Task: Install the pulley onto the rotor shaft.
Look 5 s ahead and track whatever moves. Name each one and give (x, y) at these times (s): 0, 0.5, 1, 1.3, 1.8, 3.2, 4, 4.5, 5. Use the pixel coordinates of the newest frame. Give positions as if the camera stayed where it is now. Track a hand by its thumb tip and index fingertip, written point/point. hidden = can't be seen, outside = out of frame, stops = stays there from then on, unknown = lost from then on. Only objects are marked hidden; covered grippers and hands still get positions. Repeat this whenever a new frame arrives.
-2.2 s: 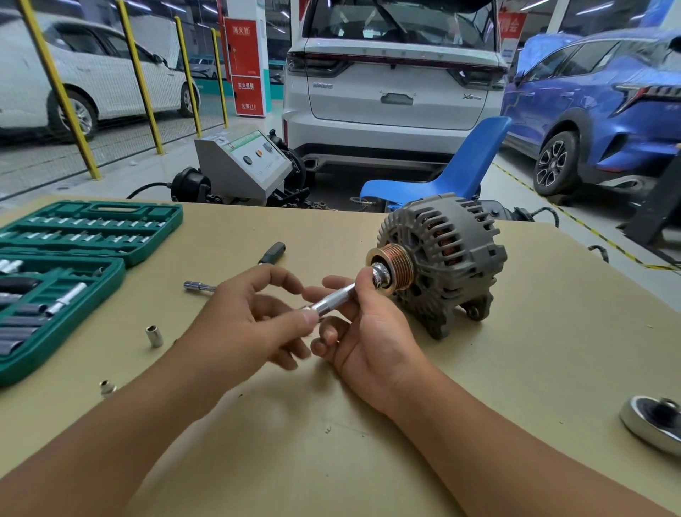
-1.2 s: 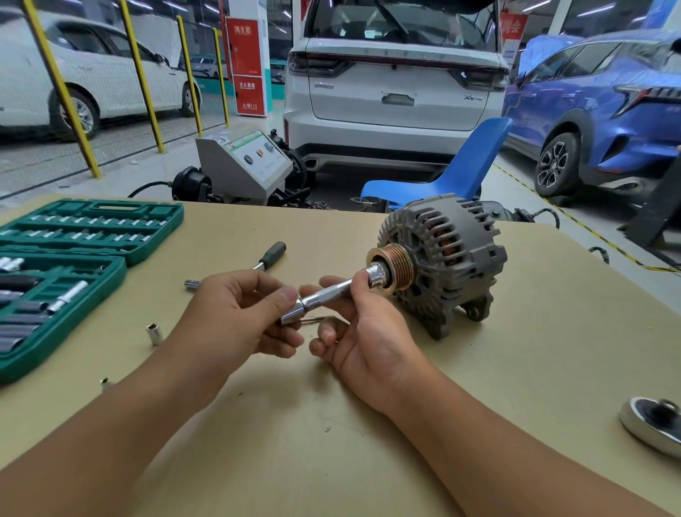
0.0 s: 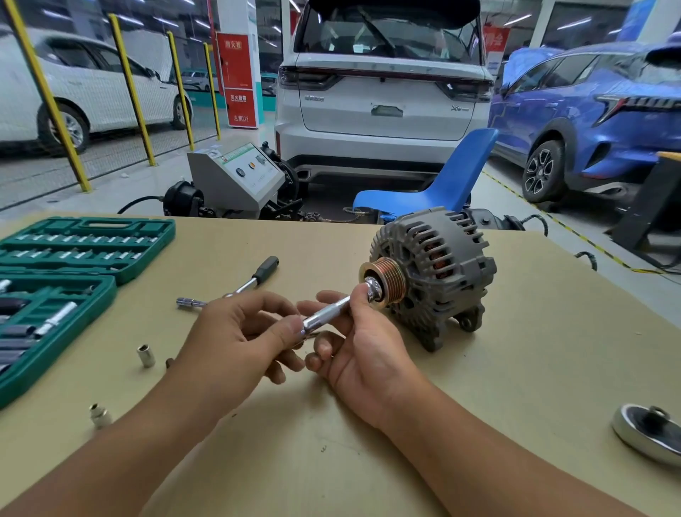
chrome socket with extension bar: (334, 310) (330, 320) (235, 240) (158, 271) (181, 290) (175, 295) stops
grey alternator with pulley: (430, 274) (430, 274) (430, 274) (430, 274) (427, 270) (417, 260) (402, 272) (395, 274) (382, 279)
long steel bolt: hidden hidden hidden (363, 354) (363, 354) (361, 356) (274, 350) (269, 355) (271, 345)
left hand: (296, 322)/(298, 319) (297, 339)/(312, 344) (177, 255)/(185, 256) (118, 267)/(117, 257) (163, 305)/(154, 296) (348, 344)/(346, 340) (266, 348)/(263, 343) (237, 357)/(255, 352) (241, 351)/(260, 344)
right hand: (356, 285)/(315, 302) (346, 287)/(309, 309) (301, 329)/(304, 314) (424, 248)/(469, 212) (407, 272)/(473, 213) (413, 304)/(441, 209) (394, 324)/(422, 224) (391, 324)/(415, 227) (370, 329)/(397, 229)

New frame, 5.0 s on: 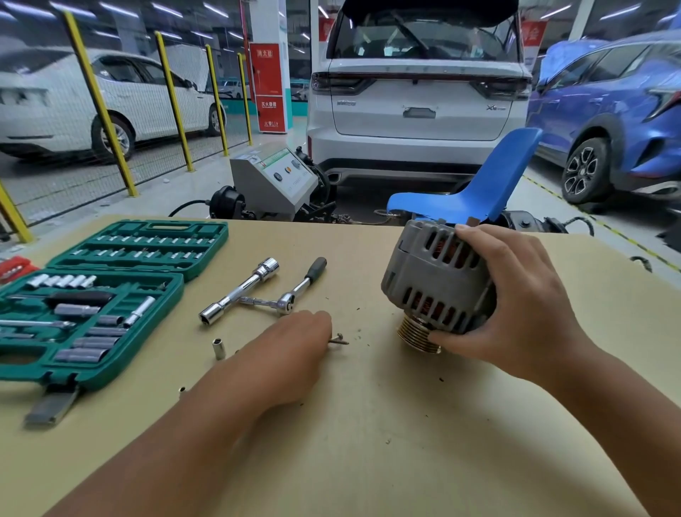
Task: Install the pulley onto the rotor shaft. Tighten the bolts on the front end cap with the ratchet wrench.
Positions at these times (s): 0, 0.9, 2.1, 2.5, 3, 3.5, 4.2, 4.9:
grey alternator with pulley: (441, 280) (426, 295) (429, 303) (427, 302) (430, 302) (440, 306) (434, 305) (426, 300)
long steel bolt: hidden (323, 314) (336, 321) (366, 310) (422, 291) (427, 305) (427, 300) (429, 297)
left hand: (301, 346)/(317, 340) (315, 315)/(325, 322) (331, 319)/(325, 335) (312, 283)/(333, 285) (404, 276)/(419, 272) (423, 293)/(454, 302) (411, 292)/(438, 278) (381, 235)/(400, 217)
right hand: (431, 328)/(459, 232) (501, 253)/(479, 249) (506, 256)/(475, 232) (493, 247)/(464, 230) (501, 252)/(468, 230) stops

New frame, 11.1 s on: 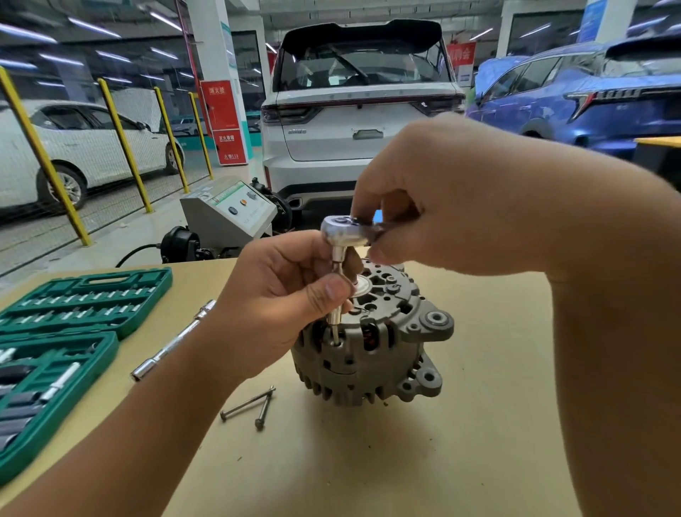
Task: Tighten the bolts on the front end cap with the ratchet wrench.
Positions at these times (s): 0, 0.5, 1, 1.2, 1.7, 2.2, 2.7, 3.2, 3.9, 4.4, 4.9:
small ratchet wrench with dark handle: (381, 228) (383, 229) (377, 225) (374, 233) (371, 223) (369, 228) (367, 232) (366, 236) (365, 233) (370, 223) (364, 230)

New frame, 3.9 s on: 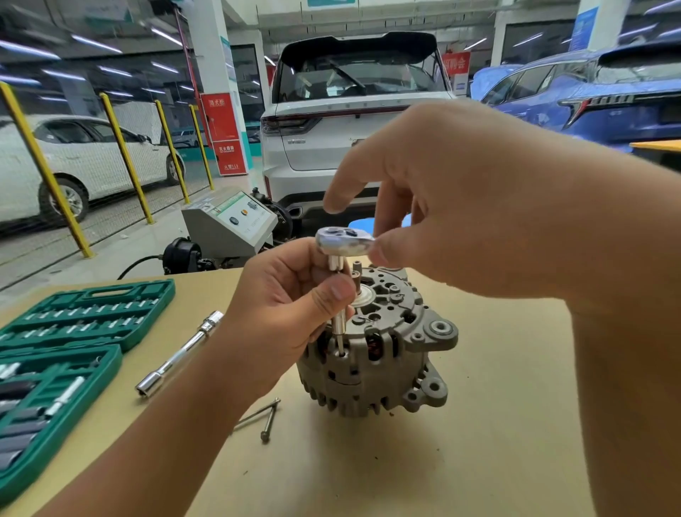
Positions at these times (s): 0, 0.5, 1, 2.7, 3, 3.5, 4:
left hand: (365, 281)/(359, 270) (361, 281)/(362, 257) (354, 283)/(363, 269) (348, 271)/(350, 261) (354, 274)/(351, 261) (363, 285)/(354, 265) (364, 284)/(357, 267)
right hand: (368, 230)/(346, 221) (368, 232)/(371, 230) (373, 234)/(374, 233) (367, 246)/(363, 245) (363, 244)/(350, 236) (362, 241)/(352, 236) (365, 247)/(345, 235)

